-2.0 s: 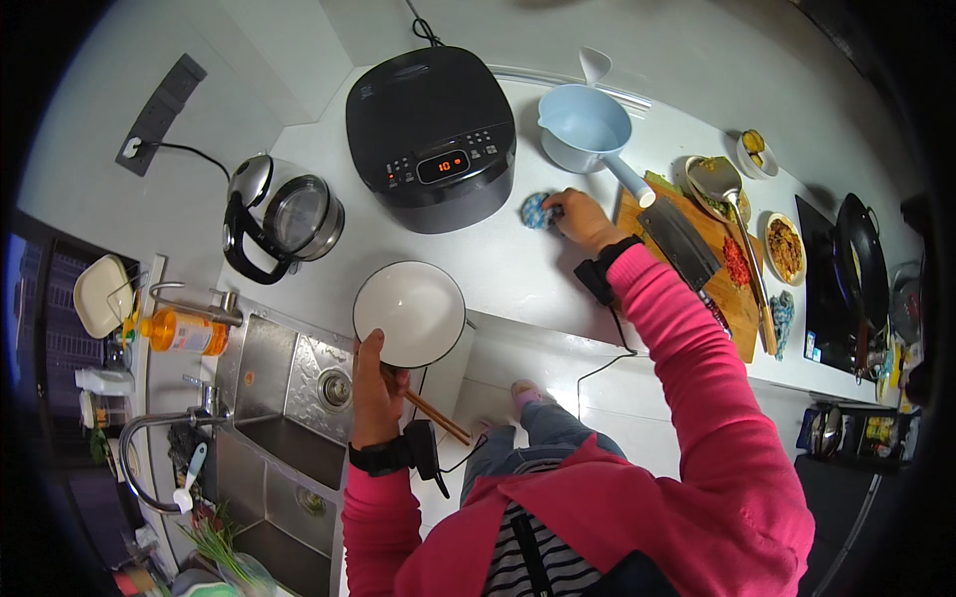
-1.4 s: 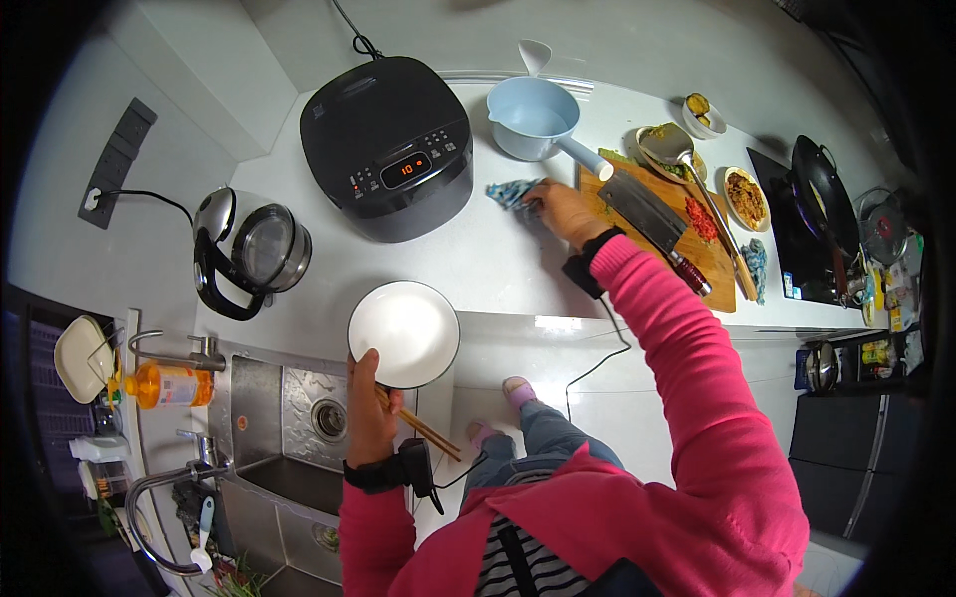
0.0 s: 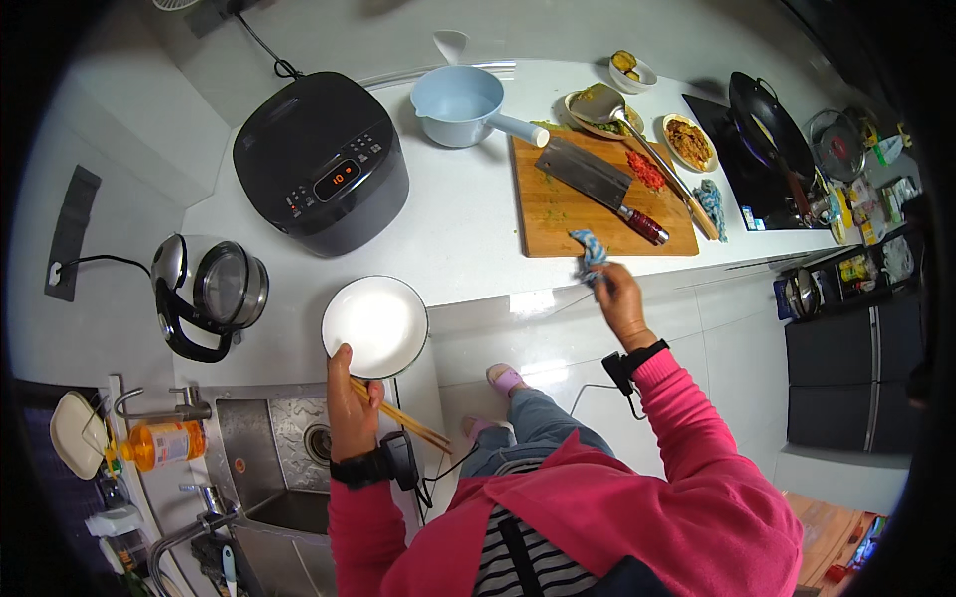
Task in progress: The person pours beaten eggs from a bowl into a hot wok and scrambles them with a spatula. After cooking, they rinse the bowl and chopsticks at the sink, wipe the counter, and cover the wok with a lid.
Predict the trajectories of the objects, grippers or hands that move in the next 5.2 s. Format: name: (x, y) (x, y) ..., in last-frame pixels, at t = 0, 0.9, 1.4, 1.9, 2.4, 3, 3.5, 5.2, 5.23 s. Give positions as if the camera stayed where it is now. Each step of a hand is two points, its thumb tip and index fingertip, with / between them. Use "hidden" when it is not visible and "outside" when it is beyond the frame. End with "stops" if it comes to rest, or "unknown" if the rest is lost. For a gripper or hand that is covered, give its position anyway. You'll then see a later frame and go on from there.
white bowl with dark rim: (375, 327) (325, 334) (244, 434) (237, 475) (239, 495) (250, 519) (254, 549) (263, 577) (262, 578)
pair of wooden chopsticks: (400, 416) (384, 417) (339, 479) (336, 502) (336, 510) (343, 525) (346, 553) (342, 575) (341, 575)
blue striped cloth: (590, 255) (495, 227) (338, 332) (381, 256) (275, 367) (346, 391) (370, 478) (250, 481) (249, 483)
left hand: (343, 349)/(356, 352) (304, 360)/(326, 360) (243, 461)/(258, 445) (247, 495)/(259, 478) (254, 515)/(267, 495) (265, 535)/(275, 516) (269, 560)/(279, 542) (286, 584)/(293, 567) (285, 584)/(292, 567)
right hand: (594, 279)/(589, 265) (506, 258)/(492, 231) (353, 364)/(330, 354) (393, 286)/(366, 268) (295, 389)/(271, 389) (383, 410)/(347, 414) (399, 493)/(371, 496) (251, 480)/(246, 486) (252, 478)/(247, 484)

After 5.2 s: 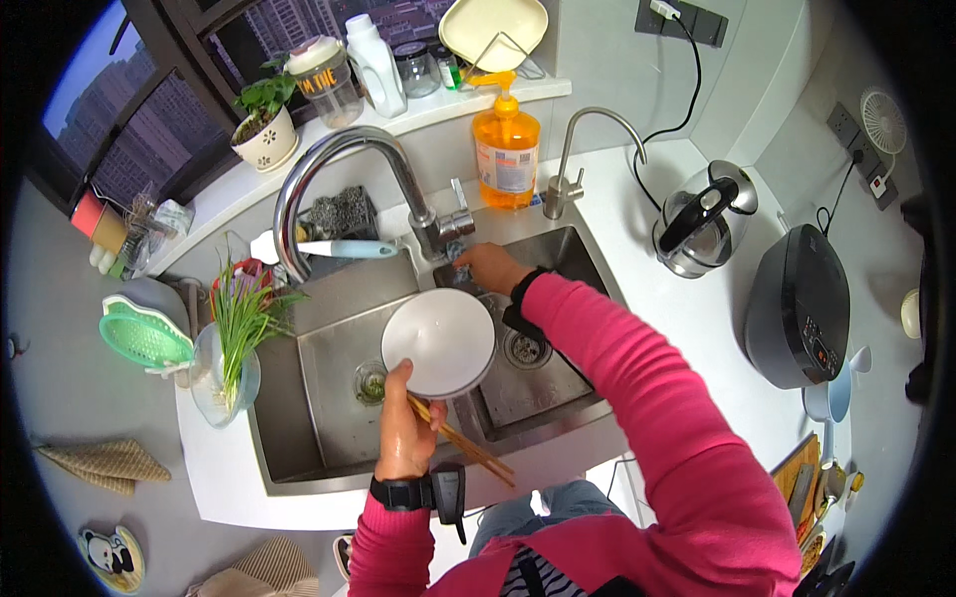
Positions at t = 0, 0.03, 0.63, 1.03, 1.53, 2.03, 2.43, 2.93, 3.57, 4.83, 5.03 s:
white bowl with dark rim: (439, 343) (437, 342) (597, 312) (685, 326) (761, 461) (764, 454) (771, 454) (778, 460) stops
pair of wooden chopsticks: (460, 440) (458, 439) (563, 414) (655, 417) (774, 513) (779, 522) (799, 471) (793, 473) (750, 430) (722, 373) (708, 349)
blue striped cloth: (462, 264) (460, 263) (678, 322) (678, 322) (678, 322) (678, 322) (678, 322) (678, 322) (678, 322) (613, 327) (655, 339)
left hand: (406, 361)/(427, 363) (404, 359)/(426, 361) (531, 320)/(543, 323) (617, 311)/(624, 303) (718, 456)/(716, 445) (736, 453)/(729, 446) (749, 447)/(737, 430) (749, 439)/(750, 417) (750, 430)/(745, 440) (593, 316)/(585, 306) (636, 334)/(623, 315)
right hand: (473, 269)/(461, 262) (478, 271)/(466, 264) (643, 373)/(642, 342) (663, 453)/(663, 427) (746, 545)/(755, 529) (746, 556)/(761, 539) (773, 504)/(784, 488) (775, 498)/(779, 491) (739, 480)/(749, 457) (713, 419)/(720, 398) (706, 390)/(710, 372)

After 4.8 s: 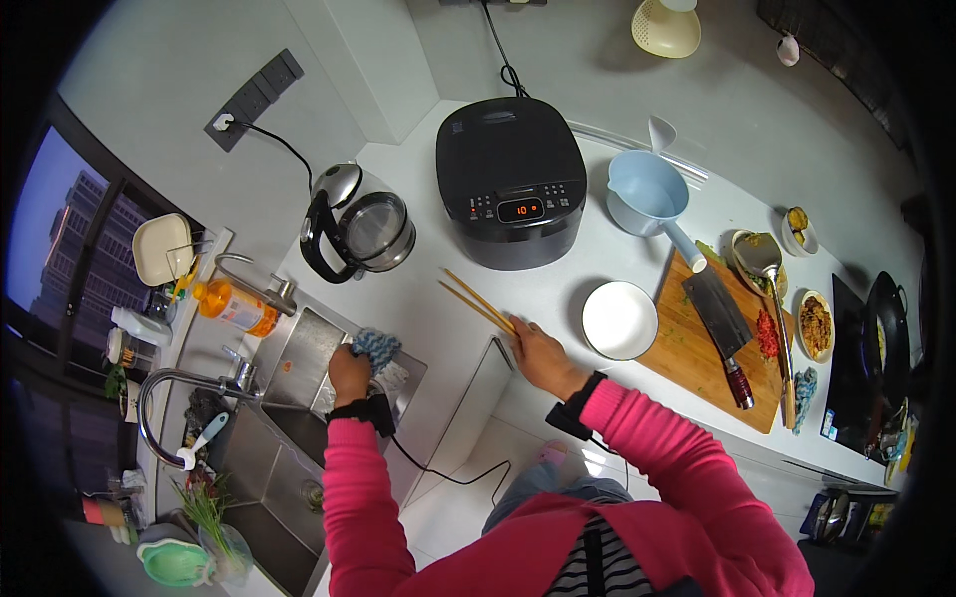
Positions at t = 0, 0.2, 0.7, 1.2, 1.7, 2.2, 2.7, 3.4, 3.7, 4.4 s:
pair of wooden chopsticks: (481, 304) (463, 294) (462, 285) (482, 295) stops
blue striped cloth: (375, 349) (393, 337) (433, 337) (450, 344) stops
left hand: (363, 351)/(356, 348) (390, 340)/(375, 334) (431, 345)/(410, 325) (607, 325)/(603, 299) (765, 419)/(770, 405) (829, 496)/(831, 491) (853, 522)/(855, 519) unknown
right hand: (517, 341)/(513, 318) (501, 321)/(494, 302) (492, 313)/(485, 293) (638, 354)/(643, 326) (798, 450)/(804, 434) (846, 508)/(852, 498) (855, 541)/(860, 535) unknown

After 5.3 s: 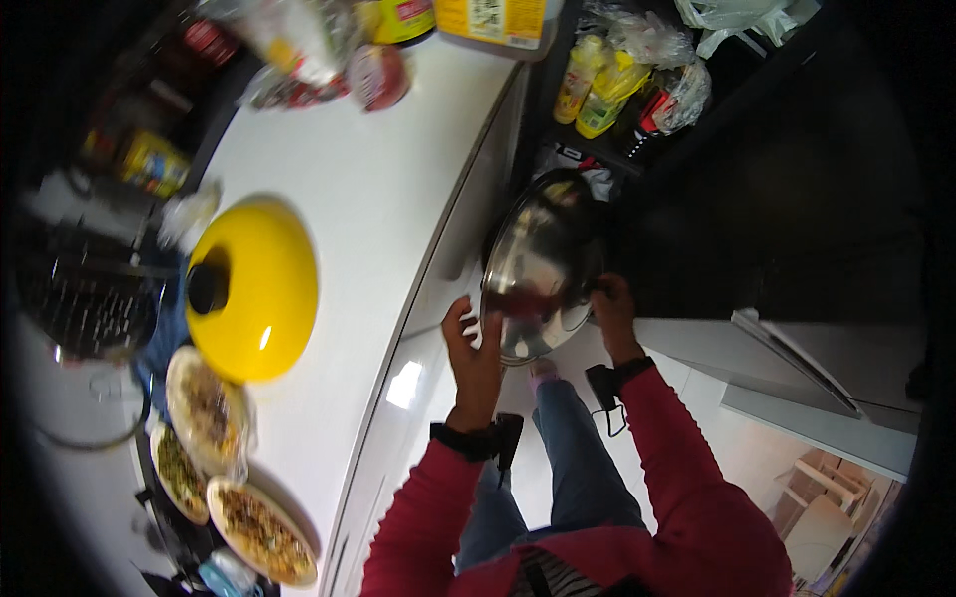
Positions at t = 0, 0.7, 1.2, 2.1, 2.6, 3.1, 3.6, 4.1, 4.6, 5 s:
domed steel wok lid: (544, 269) outside hidden outside stops
left hand: (497, 318)/(475, 296) outside unknown
right hand: (592, 289)/(599, 273) outside unknown

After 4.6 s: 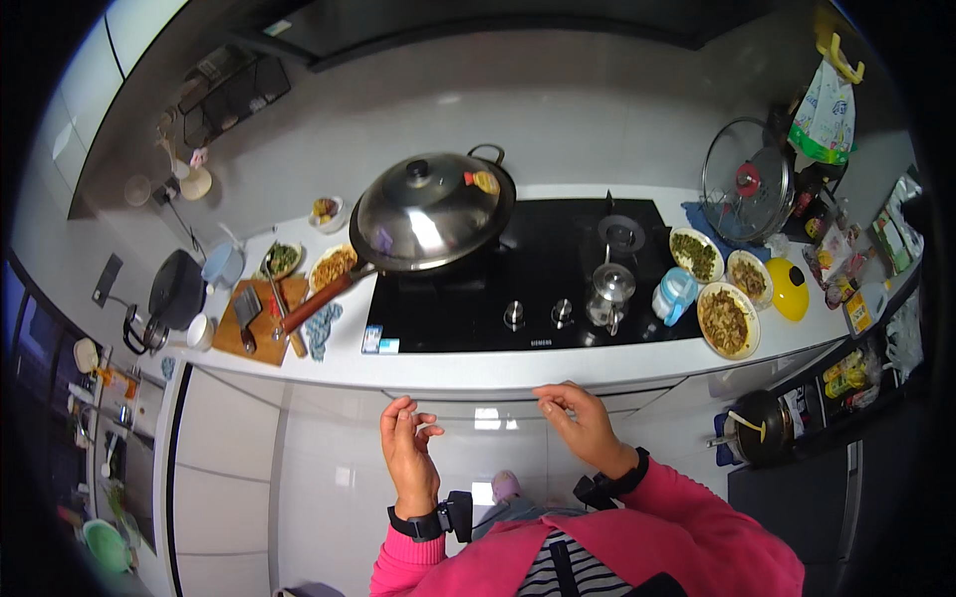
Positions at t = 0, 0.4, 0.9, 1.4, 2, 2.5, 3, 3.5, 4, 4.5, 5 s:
blue striped cloth: (321, 328) (321, 328) (321, 328) (321, 328) (325, 326) (387, 332) (494, 305) (535, 337) (368, 365) (337, 347) (337, 347)
left hand: (400, 411)/(405, 397) (385, 402)/(390, 393) (330, 387)/(337, 380) (326, 398)/(333, 392) (267, 394)/(273, 388) (290, 357)/(297, 354) (323, 356)/(331, 353) (348, 354)/(356, 351) (310, 363)/(317, 358) (271, 369)/(275, 362) (266, 376)/(272, 369)
right hand: (543, 407)/(534, 390) (493, 374)/(492, 347) (494, 345)/(486, 321) (397, 391)/(408, 396) (327, 349)/(321, 322) (400, 348)/(393, 331) (493, 320)/(503, 300) (537, 358)/(539, 335) (383, 384)/(377, 366) (330, 375)/(331, 365) (354, 416)/(354, 402)

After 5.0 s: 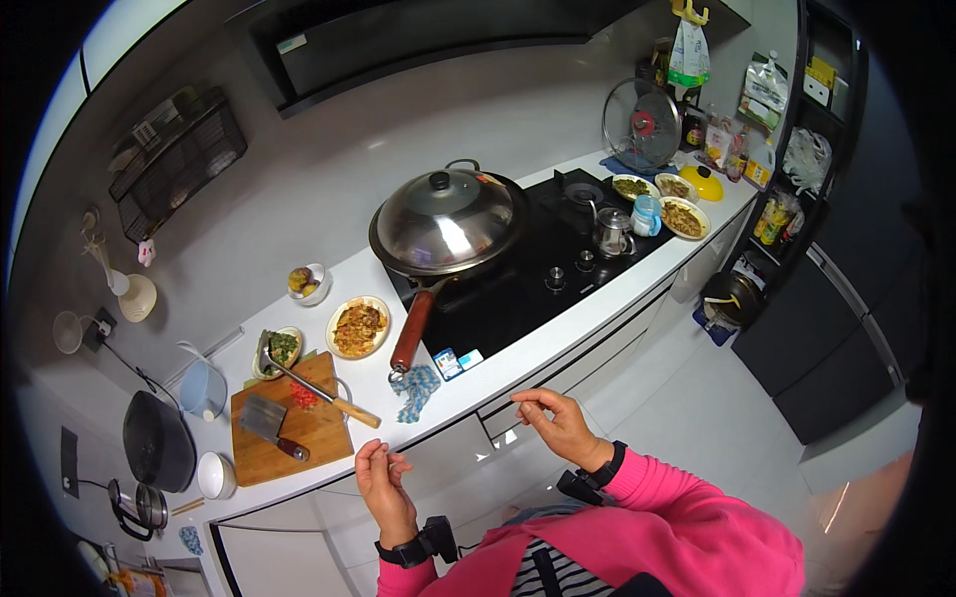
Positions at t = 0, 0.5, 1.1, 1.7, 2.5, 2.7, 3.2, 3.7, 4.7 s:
left hand: (377, 453)/(377, 442) (421, 493)/(418, 483) (428, 520)/(426, 509) unknown
right hand: (523, 409)/(511, 399) (604, 403)/(593, 389) (635, 417)/(627, 400) (596, 447)/(591, 427) (603, 442)/(598, 422) (597, 438)/(592, 418) (598, 435)/(593, 417) (596, 445)/(591, 425) (600, 447)/(593, 429)

